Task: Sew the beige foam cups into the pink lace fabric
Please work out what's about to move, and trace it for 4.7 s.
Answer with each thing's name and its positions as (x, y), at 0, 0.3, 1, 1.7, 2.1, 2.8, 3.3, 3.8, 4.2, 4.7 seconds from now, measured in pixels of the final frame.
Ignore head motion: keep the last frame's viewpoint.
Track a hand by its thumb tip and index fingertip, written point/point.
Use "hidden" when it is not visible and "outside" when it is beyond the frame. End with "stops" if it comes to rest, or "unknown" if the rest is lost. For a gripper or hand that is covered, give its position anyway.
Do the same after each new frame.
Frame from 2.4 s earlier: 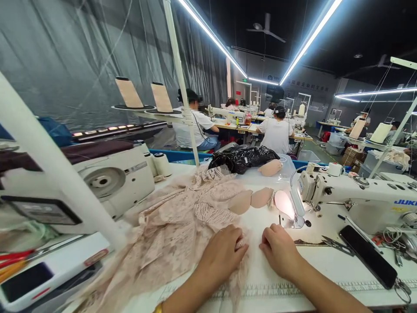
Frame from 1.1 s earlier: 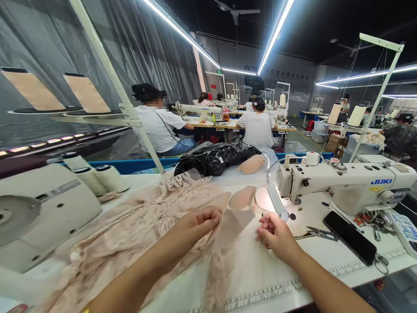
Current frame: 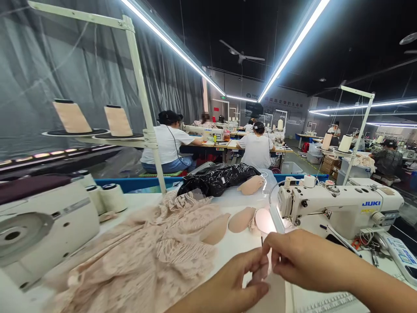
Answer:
pink lace fabric piece: (262, 280) (257, 245) (266, 273) (257, 283) (254, 283) (268, 270) (269, 267) (271, 267) (270, 268) (267, 267)
beige cup piece: (270, 291) (258, 242) (274, 252) (269, 255) (267, 252) (276, 252) (276, 252) (280, 251) (280, 251) (278, 254)
right hand: (278, 261)/(271, 266) (268, 260)/(255, 268) (284, 260)/(277, 272) (285, 262)/(281, 270) (287, 260)/(280, 267) (287, 261)/(280, 268) (287, 258)/(278, 262) (290, 253)/(283, 257) stops

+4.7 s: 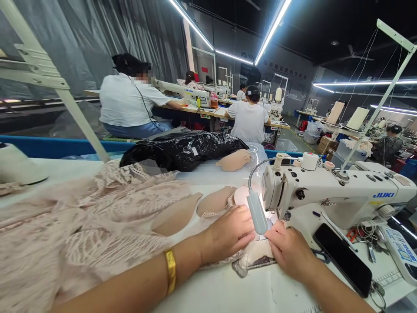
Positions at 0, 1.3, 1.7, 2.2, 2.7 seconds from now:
pink lace fabric piece: (244, 259) (227, 299) (235, 295) (230, 275) (244, 293)
beige cup piece: (258, 251) outside outside (243, 303) (259, 271)
left hand: (251, 232)/(245, 240) (229, 292)/(239, 266) (238, 291)/(251, 268) (237, 270)/(250, 263) unknown
right hand: (276, 241)/(267, 246) outside/(267, 262) (265, 306)/(270, 258) outside/(270, 252) (268, 243)/(262, 254)

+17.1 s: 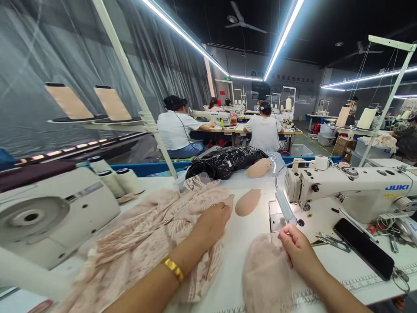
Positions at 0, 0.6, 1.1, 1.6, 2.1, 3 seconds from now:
pink lace fabric piece: (267, 274) (265, 276) (266, 283) (267, 235) (276, 239) (276, 247)
beige cup piece: (225, 207) (242, 226) (268, 257) (268, 226) (282, 229) (285, 229)
right hand: (277, 230)/(282, 242) (284, 227)/(284, 238) (280, 255)/(278, 245) (281, 240)/(270, 236) (292, 235)/(288, 242) (294, 239)/(286, 244)

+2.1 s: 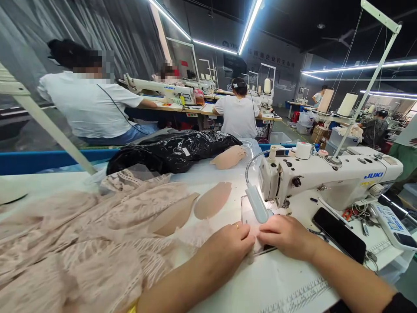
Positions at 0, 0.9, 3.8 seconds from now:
pink lace fabric piece: (251, 239) (251, 249) (233, 284)
beige cup piece: (256, 235) (260, 234) outside
left hand: (236, 244)/(242, 255) (240, 237)/(253, 240) (238, 275)/(243, 256)
right hand: (269, 234)/(264, 243) (271, 239)/(261, 247) (273, 295)/(271, 251)

